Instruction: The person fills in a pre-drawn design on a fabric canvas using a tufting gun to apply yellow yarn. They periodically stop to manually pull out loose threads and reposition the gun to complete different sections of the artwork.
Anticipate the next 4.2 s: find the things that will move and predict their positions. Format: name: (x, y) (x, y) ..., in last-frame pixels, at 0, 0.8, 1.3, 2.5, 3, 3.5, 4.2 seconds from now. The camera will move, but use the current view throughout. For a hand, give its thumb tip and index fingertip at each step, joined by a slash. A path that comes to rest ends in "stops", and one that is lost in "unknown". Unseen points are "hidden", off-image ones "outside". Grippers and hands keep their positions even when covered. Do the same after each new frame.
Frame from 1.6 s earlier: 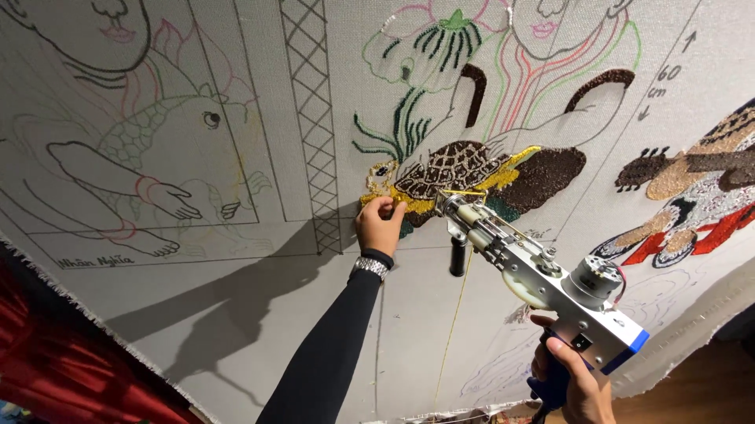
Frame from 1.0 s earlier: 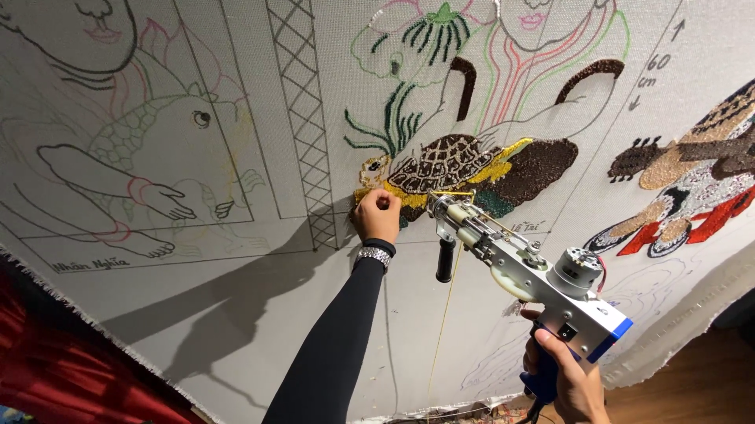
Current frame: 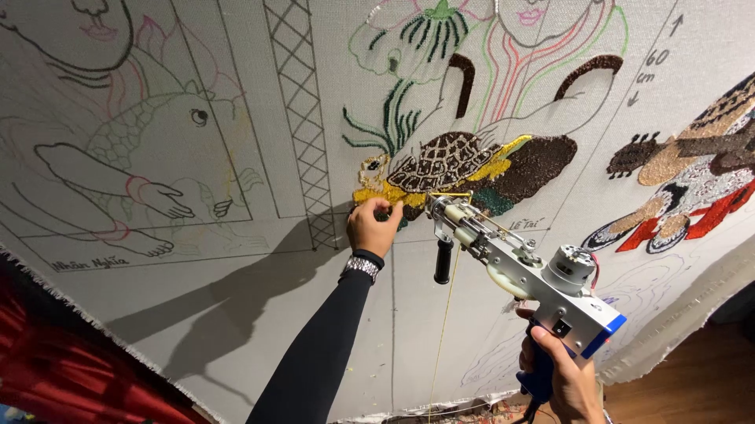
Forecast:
silver and blue tufting gun: (539, 284) (532, 283) (537, 286) (504, 280) (503, 279) (499, 272) (496, 269)
left hand: (399, 207)/(388, 211) (389, 192)/(383, 194) (372, 185)/(371, 190) (421, 260)/(420, 250) (424, 256)/(424, 253) (424, 249)/(422, 260) (421, 250)/(420, 248)
right hand: (533, 329)/(521, 314) (530, 329)/(518, 317) (536, 334)/(522, 320) (509, 331)/(491, 317) (507, 323)/(485, 319) (502, 315)/(479, 310) (496, 314)/(474, 307)

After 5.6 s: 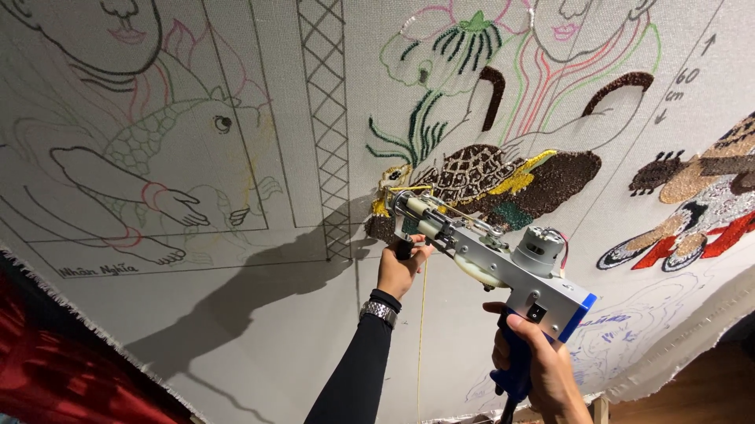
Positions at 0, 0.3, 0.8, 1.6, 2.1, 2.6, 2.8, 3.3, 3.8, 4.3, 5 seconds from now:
silver and blue tufting gun: (507, 271) (486, 258) (469, 257) (475, 259) (477, 257) (509, 268) (528, 276) (521, 275) (518, 272) (484, 260) (521, 270)
left hand: (429, 248)/(424, 240) (422, 240)/(416, 235) (412, 233)/(408, 231) (413, 228)/(410, 224) (413, 226)/(412, 229) (430, 241)/(429, 237) (437, 244)/(440, 242) (436, 248)/(436, 242) (436, 249)/(435, 243) (426, 237)/(423, 244) (434, 245)/(436, 240)
right hand: (512, 318)/(487, 310) (484, 307)/(471, 297) (461, 301)/(459, 310) (466, 303)/(467, 313) (468, 303)/(464, 309) (507, 318)/(492, 307) (530, 328)/(504, 314) (528, 326)/(500, 314) (525, 322)/(498, 313) (490, 318)/(480, 298) (533, 319)/(509, 308)

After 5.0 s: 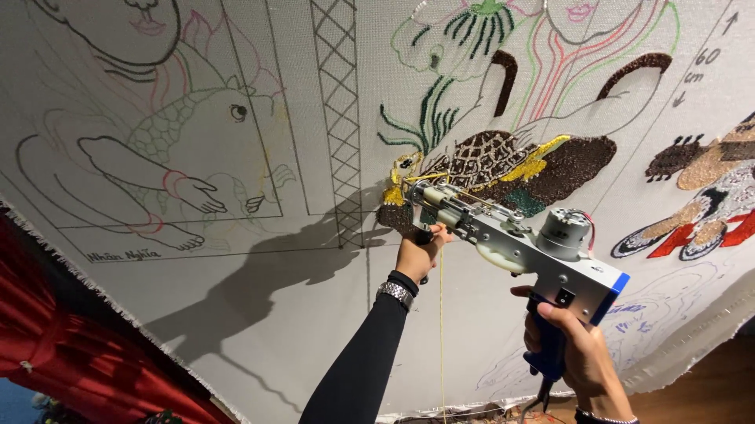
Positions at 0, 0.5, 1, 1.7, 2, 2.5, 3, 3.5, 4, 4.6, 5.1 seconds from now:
silver and blue tufting gun: (532, 257) (527, 250) (510, 241) (478, 240) (478, 238) (481, 240) (485, 240) (511, 250) (474, 236) (477, 234) (555, 261)
left hand: (444, 232)/(446, 228) (444, 232)/(441, 224) (439, 223)/(438, 218) (426, 213)/(425, 226) (428, 214)/(427, 222) (429, 212)/(425, 221) (427, 211)/(426, 225) (445, 221)/(436, 228) (428, 205)/(426, 218) (429, 203)/(426, 219) (454, 219)/(455, 218)
right hand: (544, 305)/(519, 294) (536, 298)/(512, 288) (517, 291)/(499, 280) (479, 289)/(481, 298) (480, 290)/(480, 298) (481, 290)/(479, 294) (483, 294)/(480, 297) (513, 302)/(500, 292) (479, 293)/(483, 285) (484, 292)/(492, 290) (560, 315)/(532, 296)

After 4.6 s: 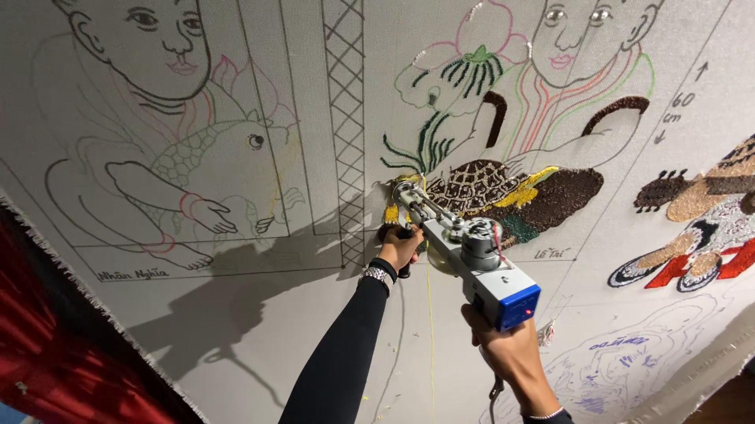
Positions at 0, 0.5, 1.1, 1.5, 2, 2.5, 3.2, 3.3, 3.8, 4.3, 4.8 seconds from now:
silver and blue tufting gun: (464, 259) (534, 285) (557, 296) (553, 293) (546, 292) (528, 285) (507, 280) (509, 280) (496, 271) (470, 266) (468, 269)
left hand: (421, 229)/(418, 244) (443, 244)/(445, 244) (405, 208)/(386, 204) (391, 202)/(390, 205) (395, 199)/(393, 196) (435, 258)/(422, 233) (441, 258)/(437, 266) (441, 261)/(436, 268) (434, 250)/(431, 253) (421, 237)/(418, 252) (420, 233)/(411, 254)
right hand: (466, 312)/(474, 311) (535, 335)/(512, 318) (557, 342)/(528, 320) (552, 340)/(524, 322) (548, 339)/(520, 321) (535, 332)/(510, 317) (516, 323)/(495, 312) (516, 324)/(496, 313) (499, 315)/(483, 307) (462, 309)/(462, 319) (463, 314)/(461, 323)

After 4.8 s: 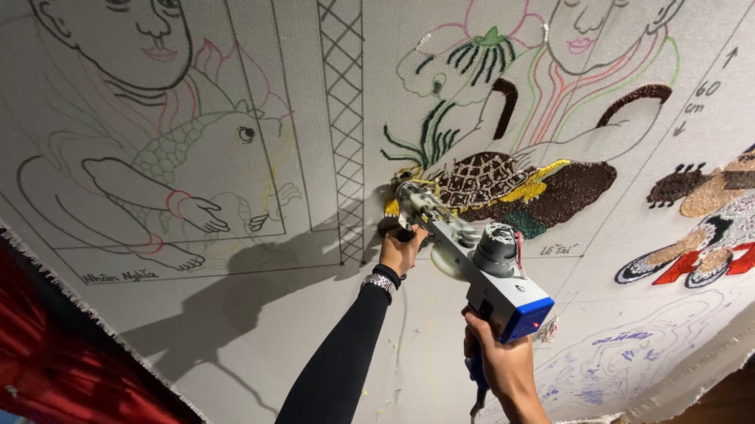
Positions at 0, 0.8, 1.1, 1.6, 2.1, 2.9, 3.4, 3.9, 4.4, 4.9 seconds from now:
silver and blue tufting gun: (474, 266) (475, 264) (475, 264) (480, 261) (485, 261) (553, 282) (530, 280) (528, 282) (501, 265) (481, 265)
left hand: (423, 228)/(414, 250) (418, 222)/(422, 240) (418, 227)/(423, 235) (417, 225)/(415, 234) (420, 223)/(416, 233) (462, 243)/(462, 240) (451, 255)/(452, 253) (450, 257)/(450, 250) (437, 243)/(436, 242) (423, 236)/(427, 235)
right hand: (470, 315)/(468, 324) (469, 316)/(465, 321) (469, 312)/(464, 317) (471, 310)/(460, 313) (479, 309)/(462, 306) (566, 339)/(522, 317) (540, 333)/(507, 319) (538, 335)/(506, 322) (499, 313)/(482, 304) (477, 312)/(472, 318)

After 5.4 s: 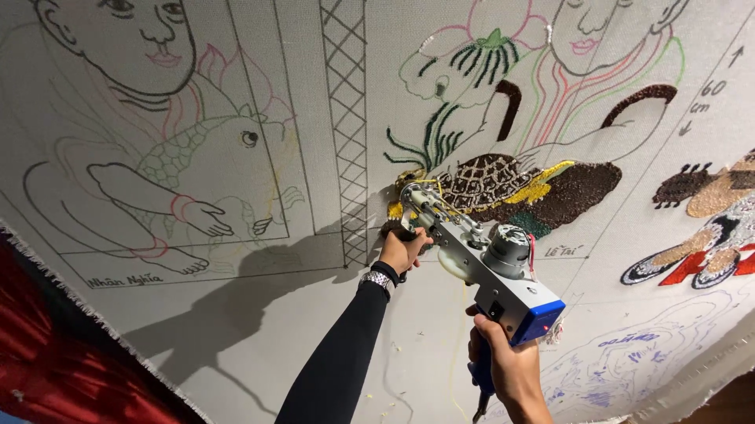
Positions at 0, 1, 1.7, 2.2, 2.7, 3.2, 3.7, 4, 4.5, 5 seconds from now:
silver and blue tufting gun: (483, 267) (492, 264) (496, 259) (500, 259) (502, 255) (505, 254) (565, 281) (582, 292) (559, 295) (559, 295)
left hand: (423, 232)/(427, 234) (426, 228)/(421, 240) (425, 223)/(419, 237) (428, 222)/(421, 235) (428, 220)/(423, 230) (431, 223)/(424, 232) (474, 245)/(473, 256) (475, 246)/(471, 234) (407, 200)/(395, 198) (402, 215)/(399, 215)
right hand: (480, 316)/(473, 320) (487, 316)/(470, 317) (493, 308)/(471, 314) (498, 311)/(473, 315) (501, 304)/(477, 310) (508, 305)/(479, 303) (578, 342)/(532, 320) (598, 357)/(544, 327) (566, 353)/(523, 330) (567, 353)/(526, 330)

